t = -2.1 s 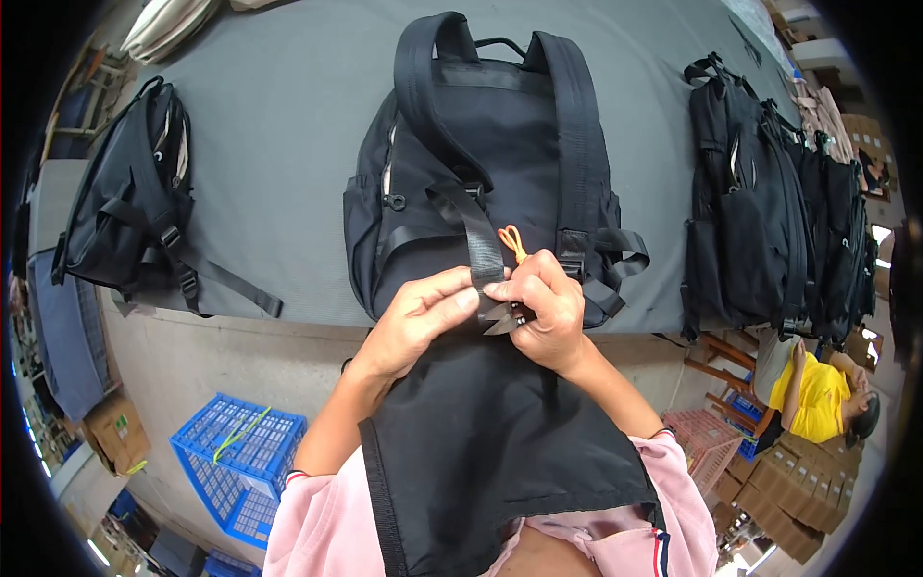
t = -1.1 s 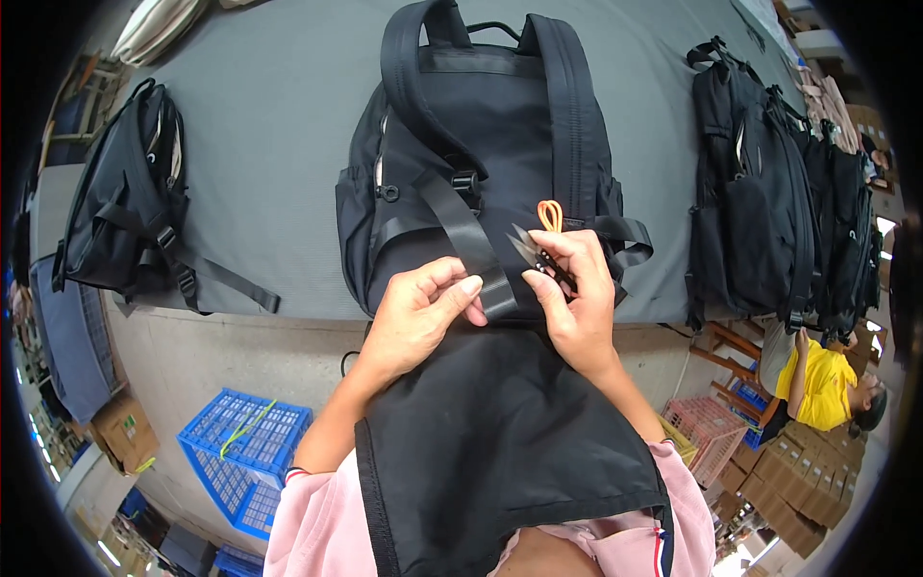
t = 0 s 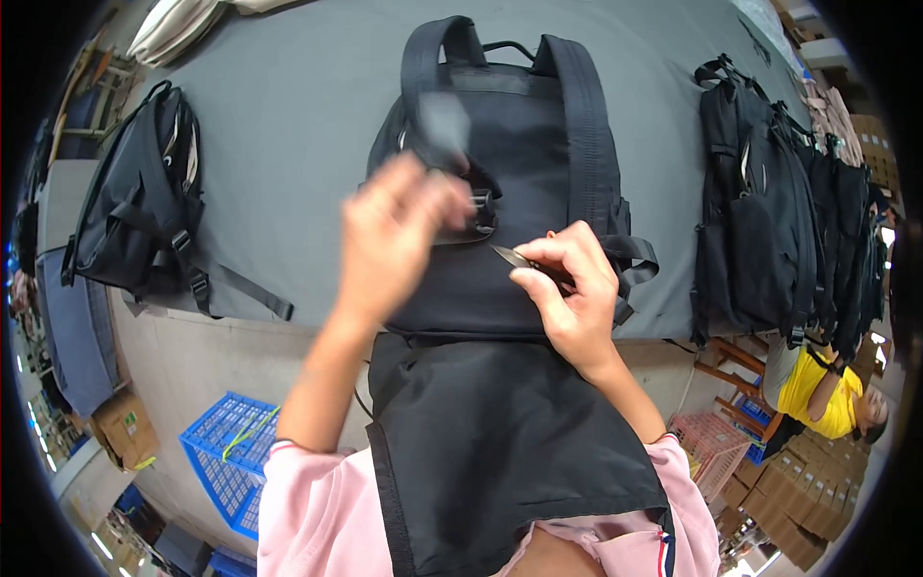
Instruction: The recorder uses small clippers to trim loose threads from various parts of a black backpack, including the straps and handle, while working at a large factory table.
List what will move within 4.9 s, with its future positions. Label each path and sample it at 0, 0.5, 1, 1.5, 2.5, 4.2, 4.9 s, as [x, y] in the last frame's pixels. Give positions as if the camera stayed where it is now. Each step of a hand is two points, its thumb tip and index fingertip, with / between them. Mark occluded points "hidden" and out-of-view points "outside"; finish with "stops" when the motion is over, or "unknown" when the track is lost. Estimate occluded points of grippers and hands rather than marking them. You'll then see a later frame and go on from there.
black backpack: [502, 190] [500, 181] [528, 188] [524, 189] [554, 194] [548, 160] [538, 160]
thread clippers with orange cord: [531, 265] [542, 326] [599, 286] [577, 297] [588, 355] [608, 298] [608, 285]
left hand: [447, 184]/[458, 169] [416, 278]/[410, 259] [501, 308]/[494, 292] [531, 271]/[502, 271] [565, 280]/[548, 272] [549, 272]/[575, 248] [551, 281]/[578, 261]
right hand: [513, 272]/[523, 250] [550, 316]/[527, 289] [584, 286]/[585, 274] [559, 299]/[575, 280] [566, 346]/[588, 323] [587, 289]/[602, 278] [612, 296]/[612, 268]

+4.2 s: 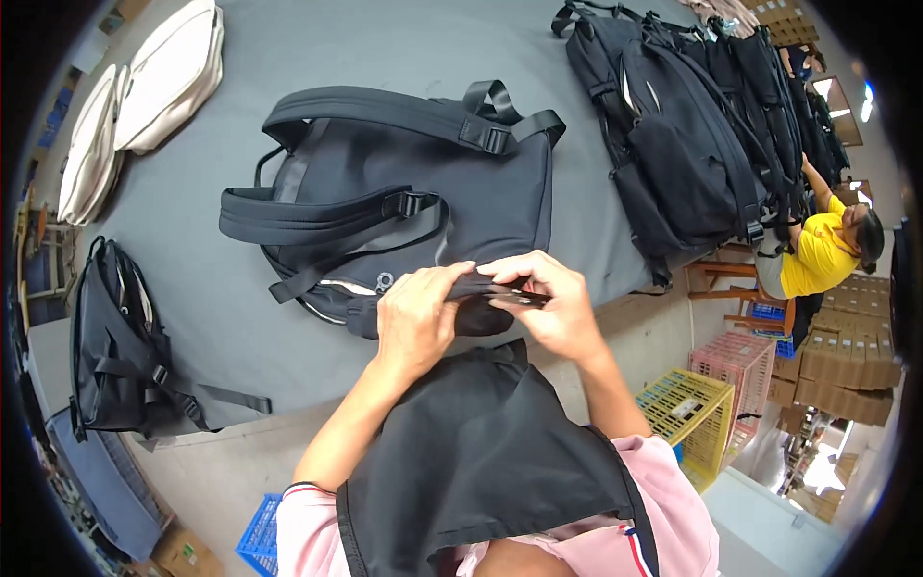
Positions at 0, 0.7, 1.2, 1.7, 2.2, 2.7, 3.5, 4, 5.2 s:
black backpack: [411, 195] [402, 199] [400, 200] [402, 198] [410, 201] [385, 212] [382, 231] [380, 218] [377, 201]
thread clippers with orange cord: [519, 296] [510, 284] [512, 278] [509, 287] [546, 274] [522, 299] [516, 284] [561, 129] [527, 181]
left hand: [457, 293]/[469, 262] [464, 301]/[477, 273] [463, 301]/[475, 271] [464, 302]/[476, 272] [441, 309]/[463, 274] [393, 320]/[411, 295] [399, 380]/[394, 349] [433, 181]/[436, 140] [476, 140]/[457, 135]
right hand: [497, 295]/[504, 280] [520, 293]/[507, 268] [522, 285]/[514, 265] [519, 294]/[513, 272] [537, 289]/[533, 267] [490, 302]/[491, 288] [503, 279]/[489, 266] [539, 119]/[544, 106] [472, 199]/[479, 181]

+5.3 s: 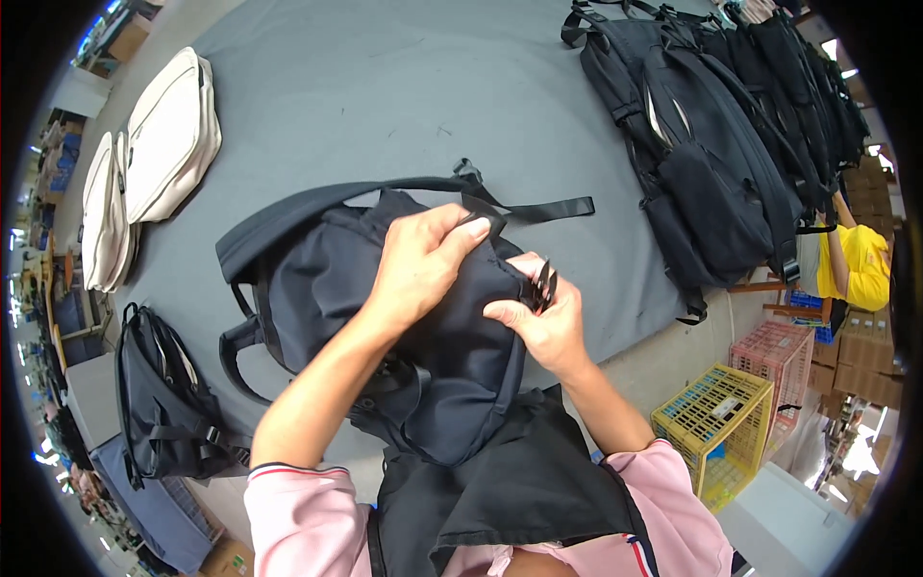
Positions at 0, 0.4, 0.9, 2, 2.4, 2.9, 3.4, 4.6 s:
black backpack: [389, 314] [387, 333] [390, 338] [393, 336] [392, 334] [395, 332] [397, 329] [358, 329]
thread clippers with orange cord: [544, 287] [538, 300] [548, 273] [528, 273] [530, 264] [526, 257] [529, 261] [485, 352]
left hand: [481, 224]/[466, 241] [460, 247]/[464, 256] [458, 245]/[465, 255] [462, 238]/[468, 254] [462, 237]/[466, 253] [465, 237]/[467, 251] [460, 234]/[465, 247] [385, 273]/[406, 278]
right hand: [480, 307]/[497, 279] [534, 310]/[537, 272] [547, 288]/[545, 257] [547, 272]/[527, 255] [545, 270]/[525, 250] [544, 260]/[523, 239] [546, 272]/[524, 255] [456, 355]/[450, 358]

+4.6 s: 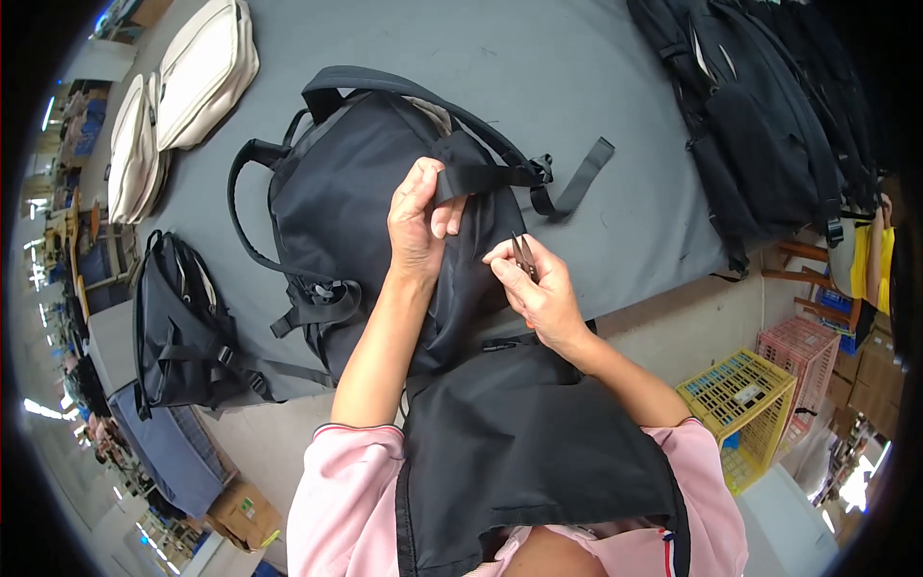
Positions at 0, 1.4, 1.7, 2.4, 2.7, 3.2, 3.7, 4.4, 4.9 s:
black backpack: [389, 224] [424, 241] [424, 244] [429, 236] [423, 238] [423, 236] [422, 240] [437, 234] [432, 234]
thread clippers with orange cord: [525, 260] [569, 177] [580, 189] [611, 192] [596, 188] [611, 184] [593, 159] [584, 158] [598, 197]
left hand: [425, 167]/[446, 175] [538, 215]/[491, 203] [574, 238]/[534, 231] [588, 235]/[564, 205] [587, 240]/[561, 210] [596, 239]/[564, 210] [554, 236]/[585, 229] [586, 258]/[565, 246] [586, 248]/[564, 222]
right hand: [494, 260]/[486, 264] [546, 187]/[544, 195] [553, 197]/[531, 171] [611, 203]/[606, 169] [602, 199]/[598, 173] [607, 197]/[603, 170] [577, 167]/[552, 147] [566, 172]/[548, 187] [590, 195]/[591, 190]

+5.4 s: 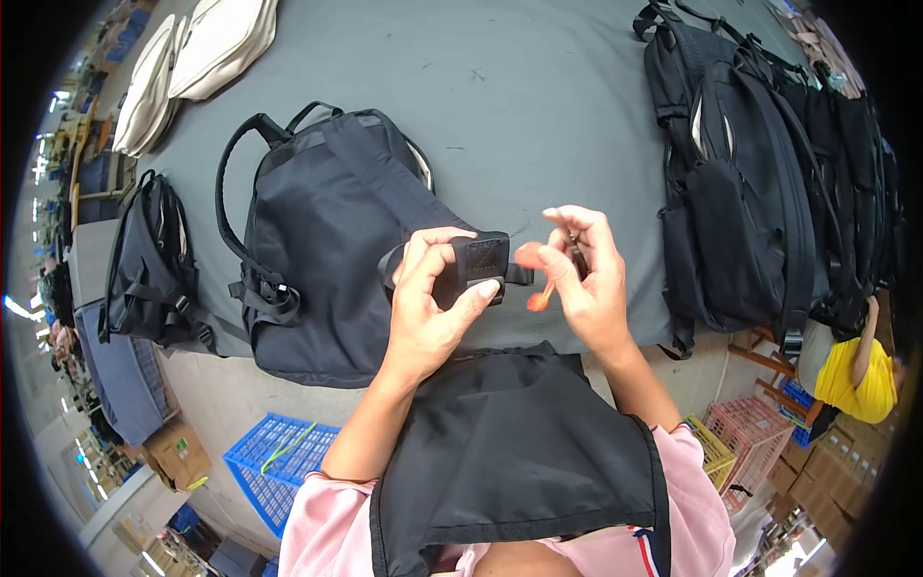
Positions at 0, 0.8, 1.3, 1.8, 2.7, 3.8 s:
thread clippers with orange cord: [575, 254] [533, 259] [527, 260] [526, 250] [527, 267] [568, 236]
left hand: [494, 290]/[478, 261] [490, 292]/[481, 263] [499, 287]/[482, 259] [504, 296]/[491, 268] [493, 303]/[487, 274] [475, 246]/[460, 208]
right hand: [537, 250]/[543, 242] [526, 267]/[532, 241] [527, 269]/[530, 243] [521, 266]/[526, 242] [527, 277]/[530, 252] [549, 237]/[555, 221]

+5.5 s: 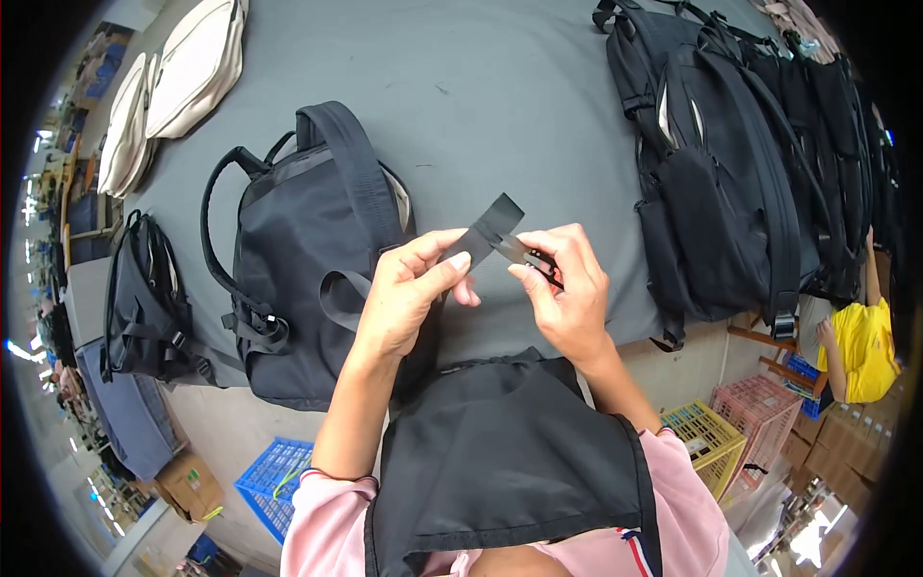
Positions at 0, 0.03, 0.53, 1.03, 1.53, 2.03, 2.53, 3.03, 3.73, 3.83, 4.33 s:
black backpack: [326, 274] [326, 274] [325, 275] [324, 278] [326, 275] [325, 277] [327, 277] [327, 274] [327, 274] [318, 277] [286, 294]
thread clippers with orange cord: [531, 258] [529, 257] [528, 265] [533, 218] [526, 232] [514, 265] [544, 269] [545, 288] [549, 286] [541, 281] [538, 241]
left hand: [466, 256]/[478, 235] [468, 257]/[479, 236] [464, 258]/[478, 240] [479, 271]/[492, 248] [470, 255]/[487, 248] [474, 268]/[481, 240] [484, 280]/[486, 243] [481, 276]/[477, 237] [484, 274]/[480, 234] [480, 273]/[475, 232] [458, 396]/[488, 373]
right hand: [516, 260]/[530, 233] [513, 264]/[526, 237] [513, 266]/[523, 248] [510, 233]/[513, 208] [505, 240]/[519, 217] [507, 269]/[512, 251] [528, 274]/[540, 255] [531, 293]/[539, 274] [539, 294]/[544, 274] [530, 287]/[537, 269] [508, 244]/[499, 246]

